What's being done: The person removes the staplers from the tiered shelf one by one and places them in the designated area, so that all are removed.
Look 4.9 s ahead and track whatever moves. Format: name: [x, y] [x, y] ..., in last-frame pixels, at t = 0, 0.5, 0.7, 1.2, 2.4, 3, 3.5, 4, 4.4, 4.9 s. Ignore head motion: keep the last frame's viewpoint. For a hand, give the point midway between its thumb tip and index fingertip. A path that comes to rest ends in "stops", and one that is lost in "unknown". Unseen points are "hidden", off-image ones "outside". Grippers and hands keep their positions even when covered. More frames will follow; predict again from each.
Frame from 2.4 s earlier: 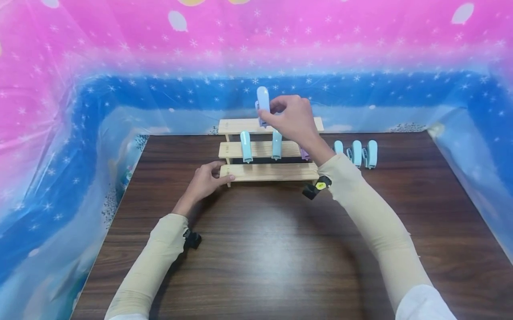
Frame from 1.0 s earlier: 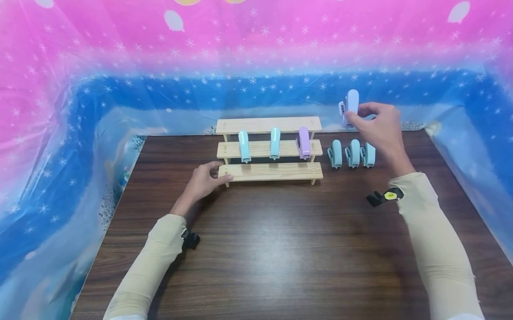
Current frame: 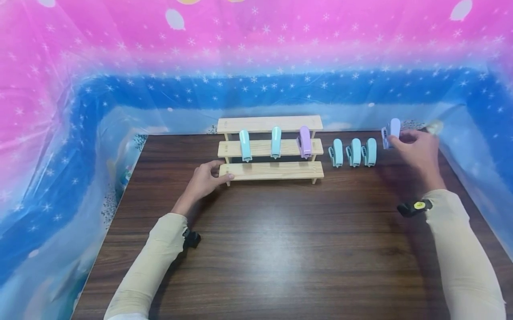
periwinkle blue stapler: [393, 132] [389, 145] [389, 149] [386, 153] stops
right hand: [383, 136] [381, 146] [380, 149] [379, 153] [382, 134] [350, 134] [321, 138] [302, 141] [297, 144] [297, 145]

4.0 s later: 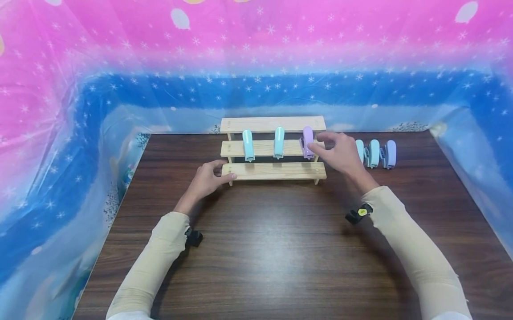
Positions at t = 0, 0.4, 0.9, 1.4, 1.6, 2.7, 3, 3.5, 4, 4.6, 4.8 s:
purple stapler: [308, 142] [308, 142] [308, 142] [319, 136] [325, 133] [378, 117] [391, 120] [407, 128] [411, 139] [408, 151] [407, 153]
right hand: [305, 142] [300, 144] [300, 145] [312, 138] [318, 135] [367, 121] [380, 123] [396, 131] [400, 142] [401, 150] [400, 152]

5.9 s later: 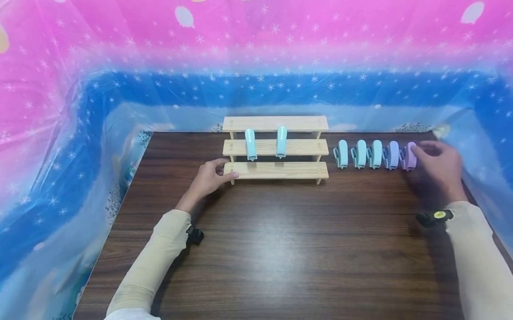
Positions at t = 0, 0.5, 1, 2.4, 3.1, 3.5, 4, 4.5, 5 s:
mint green stapler: [281, 141] [281, 141] [281, 141] [281, 141] [281, 142] [281, 143] [287, 142] [304, 138] [324, 134]
right hand: [403, 146] [386, 134] [360, 128] [280, 143] [274, 146] [275, 146] [280, 147] [297, 142] [317, 138]

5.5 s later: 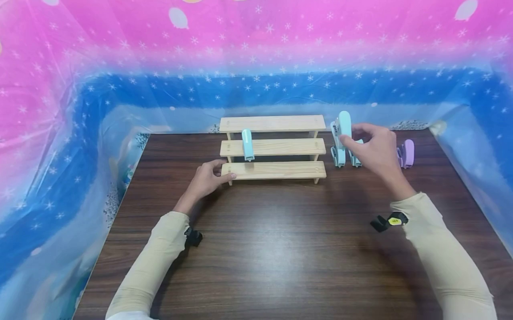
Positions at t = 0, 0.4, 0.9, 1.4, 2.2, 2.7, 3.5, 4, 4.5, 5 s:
mint green stapler: [342, 129] [359, 129] [381, 128] [409, 127] [433, 134] [436, 141] [425, 153] stops
right hand: [334, 134] [351, 134] [374, 132] [399, 132] [421, 140] [423, 146] [415, 154] [414, 156] [415, 151] [408, 133]

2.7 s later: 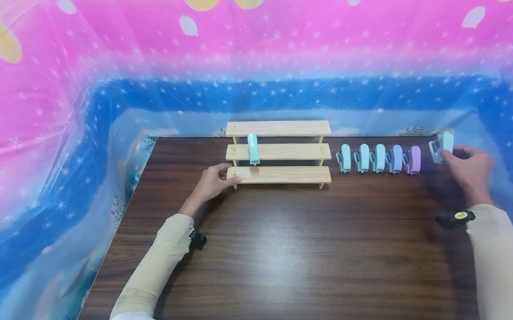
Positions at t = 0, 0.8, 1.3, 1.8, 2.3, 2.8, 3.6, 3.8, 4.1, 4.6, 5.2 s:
mint green stapler: [443, 147] [432, 159] stops
right hand: [430, 152] [422, 160] [421, 161] [422, 157] [415, 139] [379, 132] [310, 133] [294, 137] [277, 143] [259, 148] [249, 151]

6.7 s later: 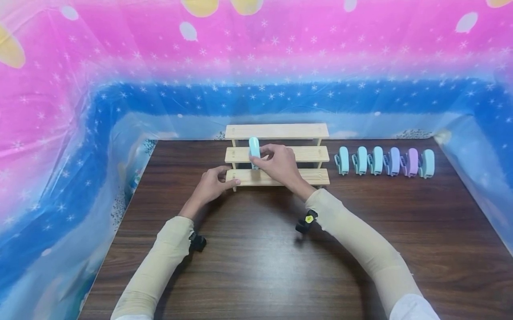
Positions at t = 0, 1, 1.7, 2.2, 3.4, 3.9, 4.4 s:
mint green stapler: [254, 152] [280, 141] [318, 136] [344, 133] [415, 137] [439, 140] [450, 146]
right hand: [250, 156] [274, 145] [310, 140] [336, 137] [405, 141] [425, 145] [439, 151]

